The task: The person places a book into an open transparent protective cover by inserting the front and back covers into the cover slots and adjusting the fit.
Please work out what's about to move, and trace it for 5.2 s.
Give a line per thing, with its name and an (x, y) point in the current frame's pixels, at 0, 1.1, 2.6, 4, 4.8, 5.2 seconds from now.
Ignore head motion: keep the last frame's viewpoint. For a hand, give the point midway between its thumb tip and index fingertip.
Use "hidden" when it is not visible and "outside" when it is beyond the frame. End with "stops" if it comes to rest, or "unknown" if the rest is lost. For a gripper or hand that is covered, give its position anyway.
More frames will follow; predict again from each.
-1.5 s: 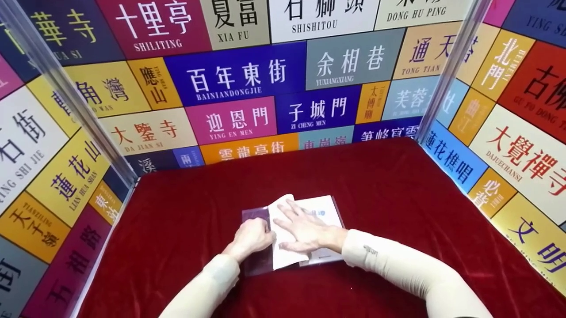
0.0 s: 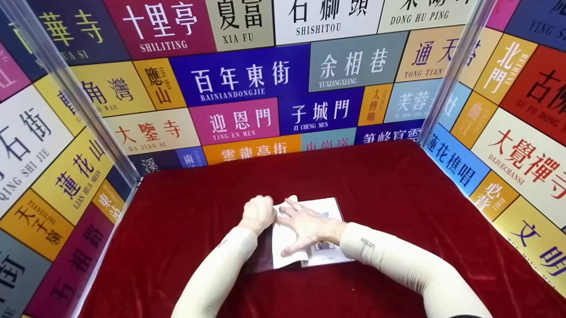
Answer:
transparent plastic book cover: (264, 250) (262, 246) (261, 253) (258, 256) (254, 255) (253, 254)
left hand: (275, 205) (272, 211) (267, 213) (275, 209) (262, 208) (268, 214)
right hand: (284, 231) (282, 225) (290, 228) (296, 233) (284, 242) (289, 246)

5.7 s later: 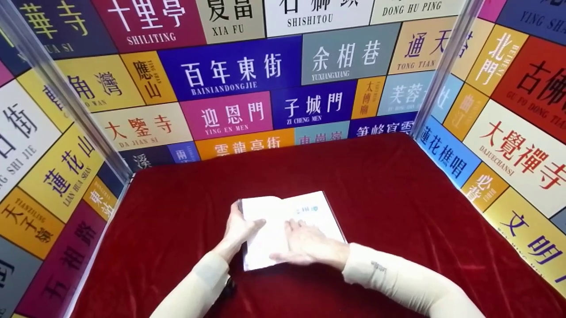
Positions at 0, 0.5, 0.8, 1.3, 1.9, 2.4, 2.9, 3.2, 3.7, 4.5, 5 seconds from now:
transparent plastic book cover: (244, 249) (244, 255) (241, 223) (325, 248) stops
left hand: (257, 206) (267, 204) (282, 210) (315, 231) (315, 235) (314, 236) (319, 245) (321, 250) (318, 246) (314, 208) (308, 197)
right hand: (285, 231) (316, 205) (321, 205) (326, 205) (328, 206) (328, 201) (329, 202) (329, 202) (331, 202) (324, 200) (310, 194)

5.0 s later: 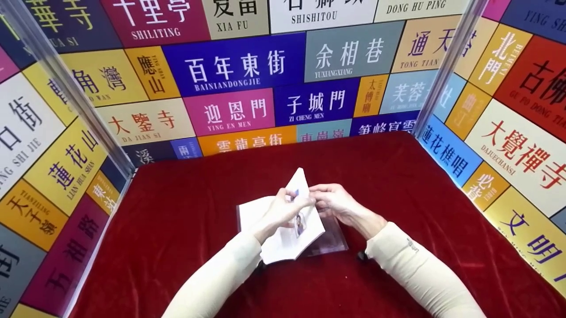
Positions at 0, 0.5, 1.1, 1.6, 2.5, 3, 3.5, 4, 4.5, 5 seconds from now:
left hand: (310, 194) (308, 195) (306, 199) (301, 201) (275, 204) (265, 213) (246, 216) (246, 219) (283, 208) (309, 204)
right hand: (312, 191) (306, 192) (306, 195) (308, 197) (310, 202) (309, 205) (311, 208) (311, 210) (306, 211) (307, 212)

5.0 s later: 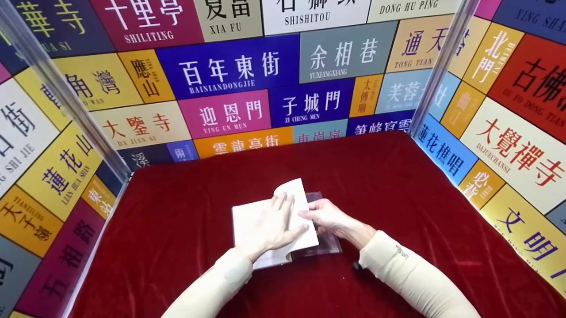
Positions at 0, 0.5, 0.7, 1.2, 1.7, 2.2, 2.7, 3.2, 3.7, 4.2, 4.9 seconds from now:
transparent plastic book cover: (326, 243) (326, 243) (326, 243) (317, 241) (312, 241) (311, 240) (311, 239) (312, 240) (308, 225) (308, 216) (308, 212)
left hand: (305, 205) (307, 207) (305, 207) (299, 211) (296, 215) (298, 218) (301, 218) (303, 219) stops
right hand: (303, 213) (301, 213) (303, 211) (309, 211) (306, 212) (311, 217) (313, 219) (313, 220) (313, 224) (316, 230) (316, 235)

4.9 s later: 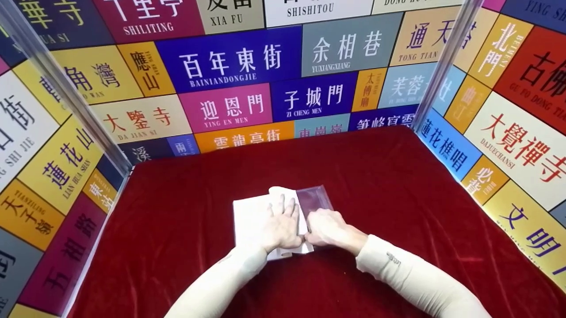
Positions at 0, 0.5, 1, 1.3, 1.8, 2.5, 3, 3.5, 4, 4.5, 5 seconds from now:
white paperback book: (272, 225) (273, 225) (274, 224) (274, 224) (274, 226) (277, 226) (277, 226) (279, 226) (283, 225) stops
transparent plastic book cover: (310, 208) (310, 207) (311, 207) (311, 207) (311, 207) (317, 205) (320, 220) (324, 218) (327, 218) (329, 218) (326, 213)
right hand: (318, 230) (318, 230) (319, 230) (319, 230) (318, 230) (317, 231) (321, 214) (331, 207) (333, 205) (335, 203) (331, 207)

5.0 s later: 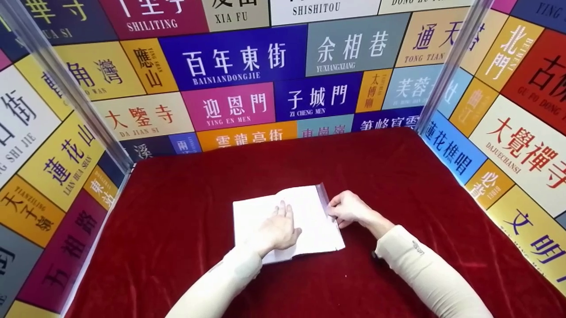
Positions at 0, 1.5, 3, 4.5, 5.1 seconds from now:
white paperback book: (286, 225) (283, 223) (261, 227) (255, 234) (257, 231)
transparent plastic book cover: (328, 215) (318, 196) (261, 227) (255, 234) (257, 231)
left hand: (300, 213) (295, 208) (251, 208) (241, 214) (278, 233)
right hand: (333, 209) (318, 204) (285, 219) (280, 221) (278, 217)

